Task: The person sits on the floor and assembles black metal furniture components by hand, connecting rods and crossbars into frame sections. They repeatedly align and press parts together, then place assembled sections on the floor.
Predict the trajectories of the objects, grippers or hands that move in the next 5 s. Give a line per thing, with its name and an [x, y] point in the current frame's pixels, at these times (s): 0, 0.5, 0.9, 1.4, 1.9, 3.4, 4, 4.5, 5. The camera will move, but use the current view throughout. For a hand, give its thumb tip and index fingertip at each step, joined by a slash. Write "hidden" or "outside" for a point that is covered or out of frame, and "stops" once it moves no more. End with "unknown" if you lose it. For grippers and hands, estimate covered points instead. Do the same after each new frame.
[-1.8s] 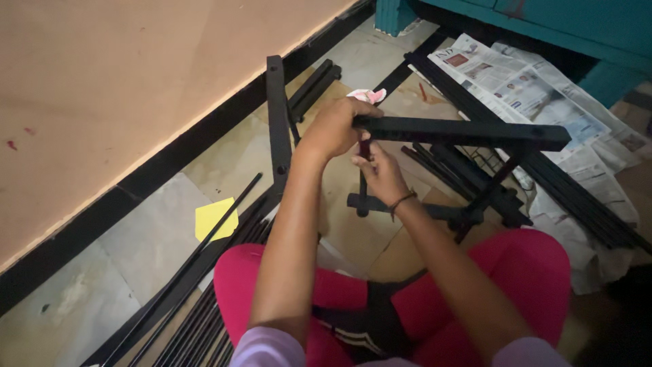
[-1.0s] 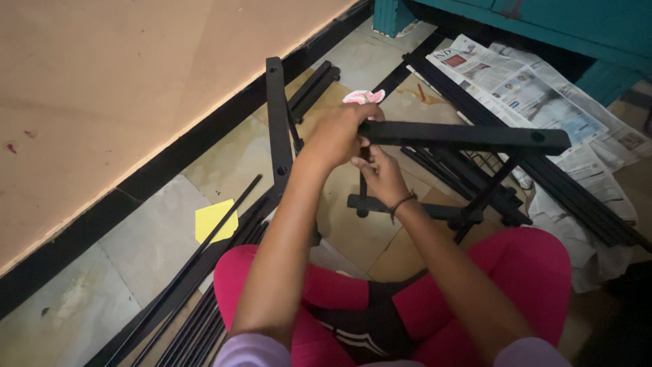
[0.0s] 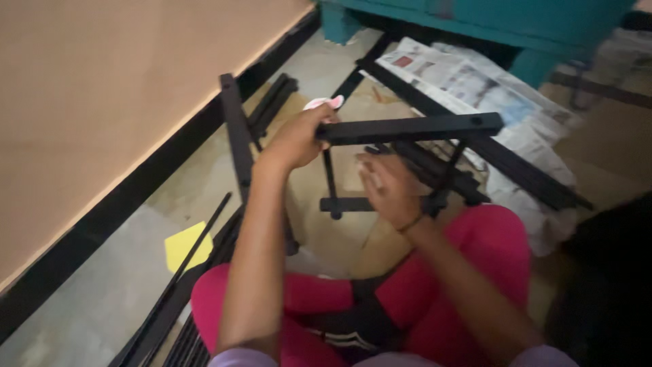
black rack frame section: [410, 129] [408, 132] [409, 129] [417, 127] [417, 130] [432, 130] [429, 127] [431, 130] [423, 130]
left hand: [327, 141]/[336, 118] [333, 149]/[339, 126] [348, 149]/[333, 122] [353, 149]/[338, 123] [355, 150]/[337, 126] [383, 90]/[376, 72] [384, 73]/[373, 46] [382, 98]/[366, 94] [384, 101]/[368, 101]
right hand: [364, 168]/[361, 154] [457, 92]/[478, 127] [456, 98]/[475, 129] [474, 61]/[493, 67] [483, 45]/[513, 8] [340, 163]/[339, 145] [337, 161]/[340, 146] [345, 185]/[342, 167] [442, 85]/[468, 47]

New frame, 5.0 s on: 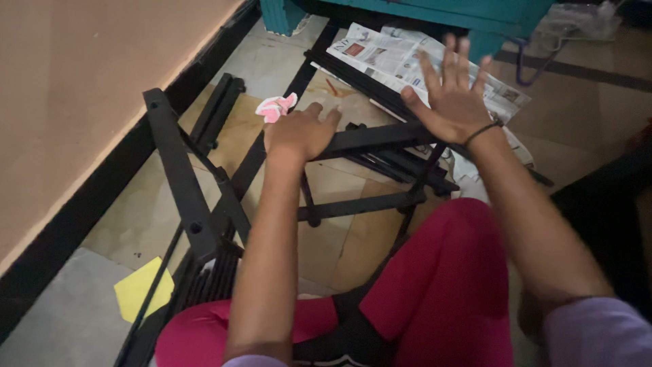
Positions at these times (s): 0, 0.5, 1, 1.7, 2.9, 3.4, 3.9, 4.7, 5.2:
black rack frame section: [382, 138] [381, 138] [391, 134] [389, 134] [390, 130] [388, 129] [385, 133] [379, 130] [381, 95]
left hand: [336, 110]/[318, 110] [337, 112]/[320, 111] [337, 109]/[319, 110] [336, 108]/[318, 112] [341, 88]/[315, 64] [338, 104]/[317, 100] [346, 107]/[322, 102] [343, 103]/[321, 102] [316, 205]/[317, 193]
right hand: [397, 88]/[418, 42] [401, 82]/[428, 45] [461, 37]/[477, 3] [366, 188]/[364, 178] [296, 177]/[294, 151] [292, 190]/[289, 165] [407, 62]/outside [397, 102]/[404, 63] [383, 110]/[420, 106]

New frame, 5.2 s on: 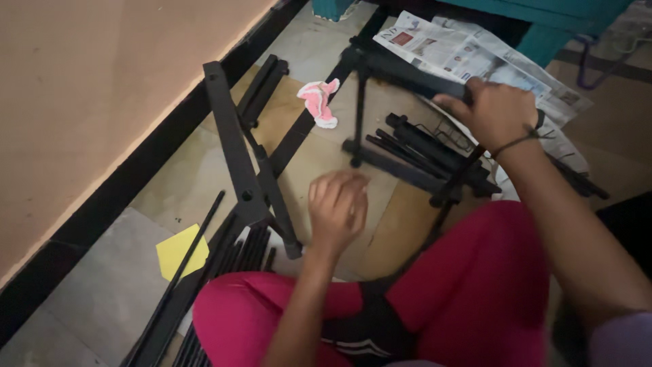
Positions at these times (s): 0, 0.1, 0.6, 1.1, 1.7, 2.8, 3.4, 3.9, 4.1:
black rack frame section: [438, 88] [440, 72] [433, 60] [429, 78] stops
black rack frame section: [231, 138] [231, 138] [231, 138] [231, 138] [243, 133] [202, 133] [296, 140] [302, 136] [306, 137]
left hand: [361, 191]/[364, 178] [351, 206]/[352, 196] [339, 247]/[341, 233] [312, 244]/[264, 252] [285, 226]/[276, 221] [242, 228]/[258, 246] [261, 226]/[267, 253] stops
right hand: [437, 103]/[477, 102] [441, 87]/[480, 89] [438, 74]/[475, 77] [428, 103]/[448, 81] [392, 219]/[388, 212] [395, 216]/[394, 214] [398, 197]/[373, 218] [397, 209]/[382, 225] [400, 212]/[387, 224]

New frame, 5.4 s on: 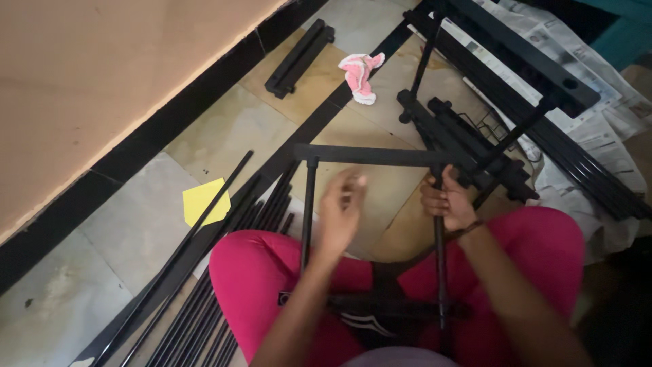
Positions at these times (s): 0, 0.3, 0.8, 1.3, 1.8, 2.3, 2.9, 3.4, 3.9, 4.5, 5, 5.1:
black rack frame section: [377, 156] [367, 161] [374, 157] [371, 156] [371, 158] [370, 158] [372, 158] [362, 162] [400, 165] [424, 184] [442, 184] [442, 185]
left hand: [361, 185]/[355, 174] [402, 171]/[424, 183] [413, 164]/[428, 182] [413, 165]/[423, 184] [410, 165]/[429, 185] [409, 165]/[429, 186] [415, 165]/[436, 192] [398, 169]/[421, 189] [338, 196]/[308, 172] [354, 223]/[359, 222] [363, 227]/[363, 224] [360, 218]/[356, 222]
right hand: [451, 166]/[437, 184] [441, 170]/[430, 189] [449, 166]/[433, 185] [448, 165]/[424, 180] [446, 168]/[434, 188] [445, 170]/[433, 189] [448, 175]/[438, 196] [455, 169]/[428, 197] [470, 168]/[466, 196] [459, 198]/[462, 188] [388, 183]/[357, 200] [389, 182]/[359, 199]

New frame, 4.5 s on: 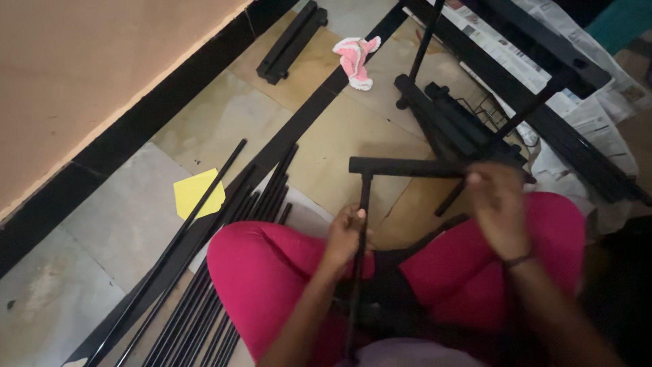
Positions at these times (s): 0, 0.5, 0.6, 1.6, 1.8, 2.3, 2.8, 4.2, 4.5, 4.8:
black rack frame section: [433, 168] [453, 168] [452, 169] [451, 164] [452, 167] [456, 168] [456, 168] [455, 173] stops
left hand: [363, 211]/[366, 209] [373, 214]/[372, 211] [368, 206]/[364, 210] [359, 161]/[374, 176] [363, 160]/[376, 179] [368, 161]/[380, 183] [368, 163]/[382, 183] [370, 156]/[384, 179] stops
right hand: [474, 181]/[475, 171] [396, 168]/[364, 187] [397, 167]/[366, 186] [398, 163]/[372, 177] [399, 163]/[373, 180] [402, 166]/[381, 183] [403, 166]/[386, 186] [408, 159]/[389, 184] stops

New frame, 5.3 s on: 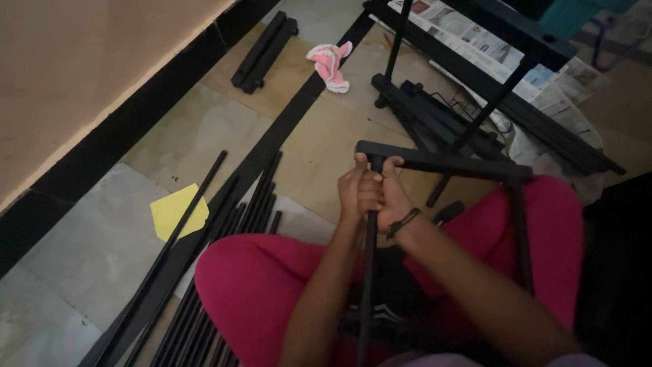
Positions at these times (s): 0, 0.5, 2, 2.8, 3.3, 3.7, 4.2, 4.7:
black rack frame section: [445, 163] [452, 160] [464, 157] [463, 157] [463, 157] [462, 159] [471, 159] [472, 160]
left hand: [359, 156]/[373, 180] [363, 156]/[375, 176] [370, 155]/[386, 170] [371, 153]/[390, 175] [374, 148]/[390, 171] [374, 149]/[390, 174] [378, 151]/[386, 173] [378, 153]/[388, 172]
right hand: [393, 155]/[379, 181] [397, 156]/[373, 179] [406, 158]/[385, 173] [408, 155]/[393, 178] [406, 154]/[394, 175] [405, 154]/[393, 176] [410, 156]/[386, 176] [408, 158]/[386, 175]

